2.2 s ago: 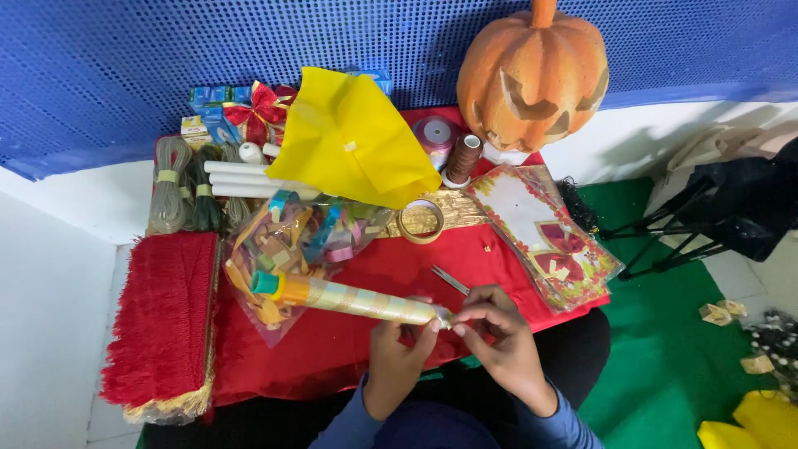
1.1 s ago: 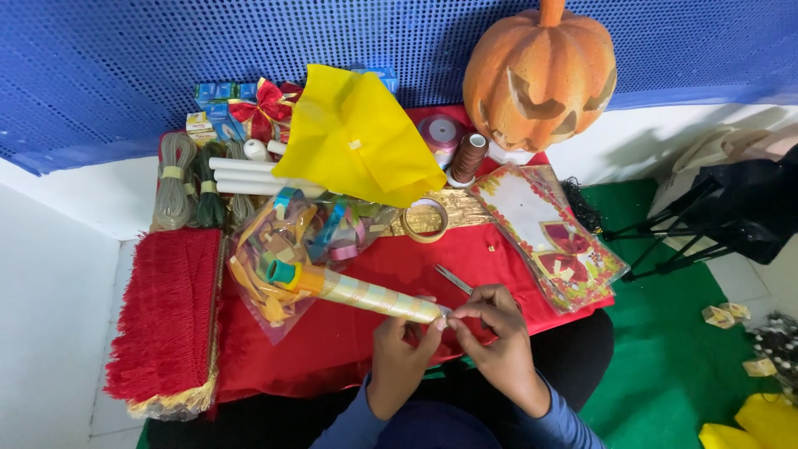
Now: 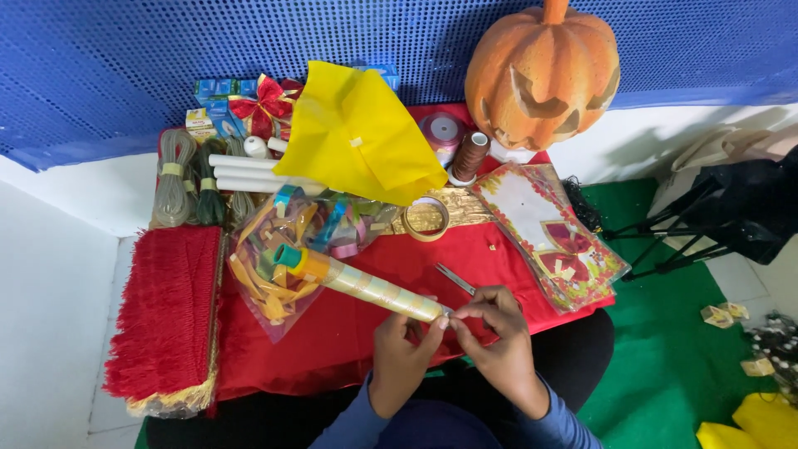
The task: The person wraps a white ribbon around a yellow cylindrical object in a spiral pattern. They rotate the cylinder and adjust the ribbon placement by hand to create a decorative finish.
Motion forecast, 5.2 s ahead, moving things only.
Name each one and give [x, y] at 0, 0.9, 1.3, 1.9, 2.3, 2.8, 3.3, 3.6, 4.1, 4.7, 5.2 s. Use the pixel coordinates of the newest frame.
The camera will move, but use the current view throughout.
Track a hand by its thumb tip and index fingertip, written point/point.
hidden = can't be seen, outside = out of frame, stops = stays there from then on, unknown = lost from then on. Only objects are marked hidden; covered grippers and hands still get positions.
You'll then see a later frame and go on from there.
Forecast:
yellow cylinder with green ends: [363, 286] [373, 279] [395, 278] [409, 244] [422, 221] [440, 188] [444, 205] [444, 214] [432, 222] [437, 236] [430, 236]
white satin ribbon: [384, 294] [392, 289] [409, 291] [412, 257] [421, 232] [422, 224] [434, 232] [435, 242] [426, 257] [430, 276] [429, 283]
left hand: [444, 321]/[438, 307] [443, 322]/[438, 301] [447, 325]/[444, 306] [431, 301]/[410, 298] [428, 283]/[405, 283] [386, 250]/[413, 254] [414, 264]/[422, 260] [427, 278]/[428, 288] [409, 293]/[413, 302] [411, 298]/[417, 314] [413, 306]/[417, 314]
right hand: [454, 320]/[455, 313] [453, 319]/[443, 305] [452, 311]/[444, 314] [443, 286]/[438, 267] [417, 258]/[424, 239] [440, 206]/[429, 190] [445, 224]/[434, 217] [444, 233]/[428, 221] [448, 270]/[438, 248] [448, 278]/[449, 280] [459, 270]/[460, 275]

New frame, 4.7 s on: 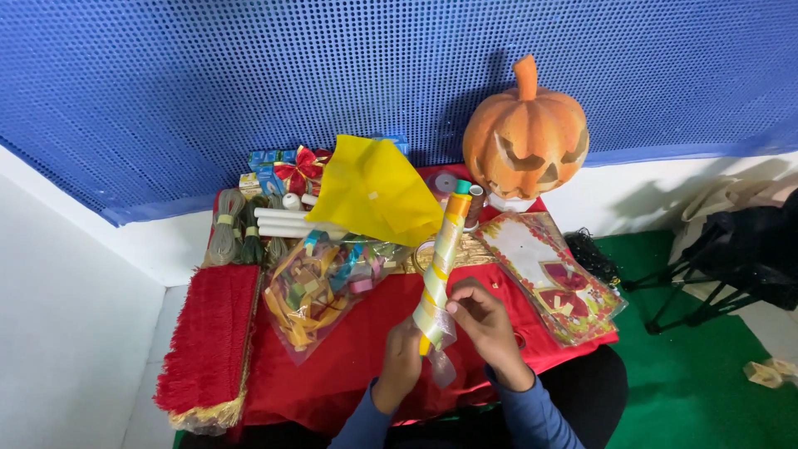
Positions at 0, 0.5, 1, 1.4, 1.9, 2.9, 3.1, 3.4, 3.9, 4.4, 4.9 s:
yellow cylinder with green ends: [440, 268] [438, 274] [443, 274] [441, 278] [441, 280] [447, 296] [445, 293] [446, 289] [441, 286] stops
white satin ribbon: [435, 303] [436, 313] [434, 315] [431, 311] [431, 305] [454, 303] [442, 309] [435, 305] [433, 308] [426, 320] [425, 328]
left hand: [419, 325]/[425, 341] [423, 338]/[427, 346] [424, 329]/[421, 349] [424, 332]/[421, 341] [423, 331]/[421, 341] [426, 340]/[409, 350] [426, 338]/[413, 344] [427, 338]/[413, 344] [422, 334]/[421, 342] [409, 329]/[412, 353] [405, 330]/[416, 356]
right hand: [449, 303]/[450, 305] [460, 297]/[461, 302] [478, 311]/[472, 311] [443, 346]/[450, 343] [442, 338]/[440, 331] [507, 288]/[513, 278] [480, 314]/[483, 308] [443, 334]/[446, 323] [435, 346]/[441, 350] [450, 380]/[454, 383] [427, 404]/[422, 406]

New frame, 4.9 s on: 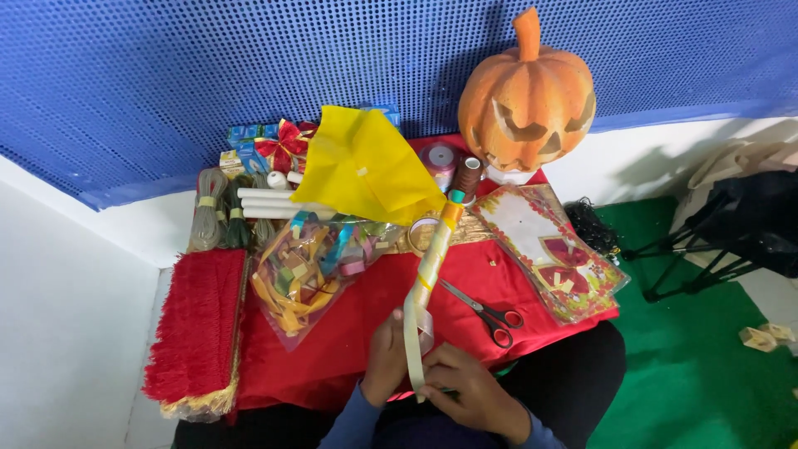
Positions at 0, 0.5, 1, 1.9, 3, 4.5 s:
yellow cylinder with green ends: [431, 262] [460, 289] [431, 275] [393, 254] [422, 265] [428, 271]
white satin ribbon: [416, 311] [412, 285] [436, 303] [398, 312] [411, 299] [422, 299]
left hand: [397, 312]/[409, 337] [430, 325]/[423, 341] [410, 315]/[412, 328] [377, 302]/[389, 295] [400, 315]/[406, 332] [410, 322]/[426, 329]
right hand: [419, 390]/[414, 391] [417, 282]/[406, 261] [442, 310]/[444, 309] [490, 402]/[495, 406] [424, 302]/[420, 282] [416, 314]/[412, 306]

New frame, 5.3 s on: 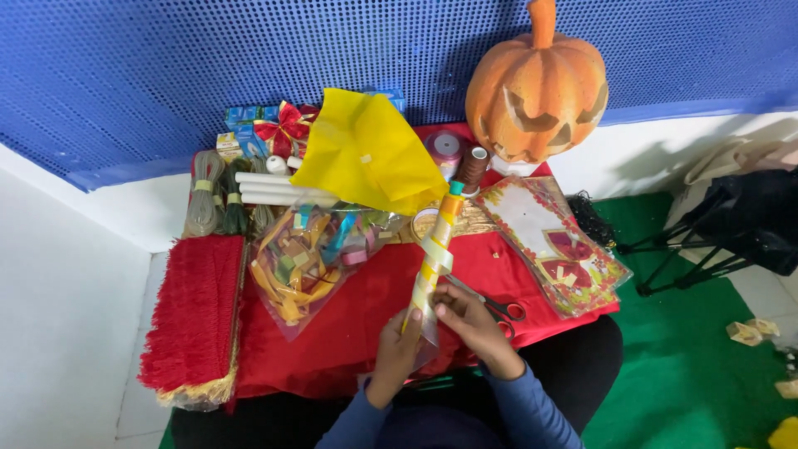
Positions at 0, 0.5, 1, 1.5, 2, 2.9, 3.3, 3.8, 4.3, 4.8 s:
yellow cylinder with green ends: [433, 258] [421, 256] [430, 258] [433, 266] [436, 265] [450, 262] [456, 266] stops
white satin ribbon: [429, 278] [425, 284] [426, 282] [425, 288] [427, 285] [441, 277] [448, 280] stops
left hand: [418, 312]/[431, 319] [408, 304]/[421, 318] [417, 307]/[433, 314] [397, 302]/[430, 304] [398, 301]/[429, 319] [423, 318]/[424, 330] [414, 309]/[425, 350] [427, 320]/[425, 318] [419, 314]/[431, 329] [418, 311]/[433, 346]
right hand: [434, 307]/[424, 296] [450, 300]/[456, 289] [429, 319]/[430, 311] [433, 319]/[433, 321] [428, 319]/[422, 306] [435, 307]/[427, 299] [435, 318]/[427, 305] [435, 311]/[428, 303] [433, 318]/[427, 301] [434, 321]/[427, 312]

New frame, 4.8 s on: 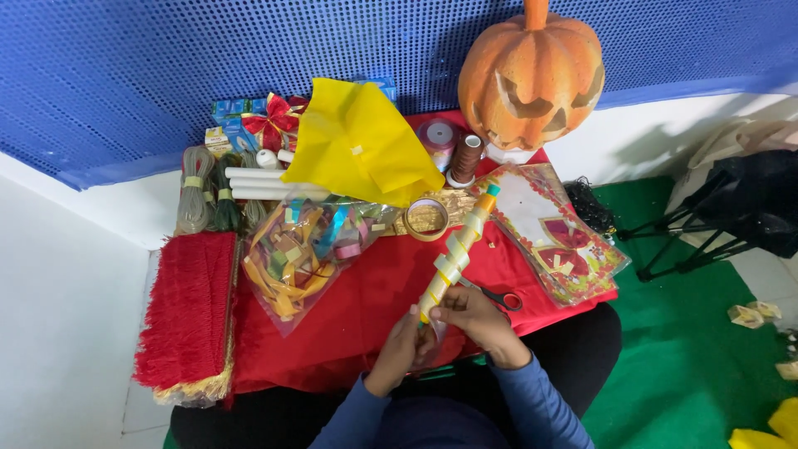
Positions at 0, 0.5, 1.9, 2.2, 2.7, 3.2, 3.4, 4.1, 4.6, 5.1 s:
yellow cylinder with green ends: [455, 254] [444, 256] [406, 261] [400, 264] [379, 259] [369, 266] [371, 268] [375, 268] [383, 276] [383, 274]
white satin ribbon: [448, 269] [438, 270] [407, 259] [398, 264] [390, 269] [399, 278] [402, 280] [403, 277] [407, 281] [401, 281]
left hand: [414, 304]/[430, 338] [441, 305]/[422, 293] [410, 284]/[434, 283] [412, 292]/[434, 280] [421, 286]/[426, 277] [413, 276]/[408, 264] [421, 279]/[419, 272] [425, 278]/[422, 270] [434, 284]/[435, 281] [428, 282]/[427, 279]
right hand: [430, 313]/[424, 305] [420, 322]/[425, 323] [437, 297]/[440, 292] [429, 298]/[446, 299] [422, 303]/[429, 314] [434, 308]/[433, 304] [430, 311]/[428, 307] [439, 311]/[440, 302] [451, 290]/[449, 287] [434, 312]/[435, 313]

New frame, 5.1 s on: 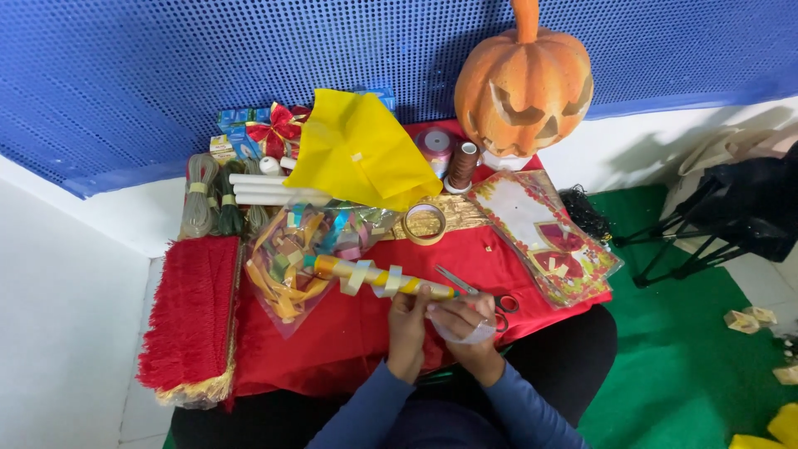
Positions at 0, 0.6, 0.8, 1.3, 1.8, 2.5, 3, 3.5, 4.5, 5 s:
yellow cylinder with green ends: [380, 278] [383, 287] [382, 291] [382, 311] [373, 317] [370, 302] [372, 303] [374, 310] [379, 318] [373, 310]
white satin ribbon: [398, 284] [398, 289] [397, 292] [394, 309] [382, 317] [384, 307] [382, 307] [385, 312] [400, 315] [398, 312]
left hand: [425, 285]/[424, 282] [432, 296]/[432, 288] [430, 299]/[431, 289] [431, 331]/[433, 309] [430, 337]/[432, 318] [414, 311]/[419, 311] [423, 312]/[421, 296] [430, 316]/[428, 299] [439, 341]/[440, 324] [431, 342]/[435, 307]
right hand: [431, 314]/[431, 314] [447, 290]/[446, 286] [449, 289]/[448, 285] [450, 302]/[452, 302] [435, 323]/[434, 324] [451, 330]/[452, 341] [439, 340]/[438, 343] [455, 325]/[451, 324] [454, 325]/[452, 311] [450, 330]/[448, 315]

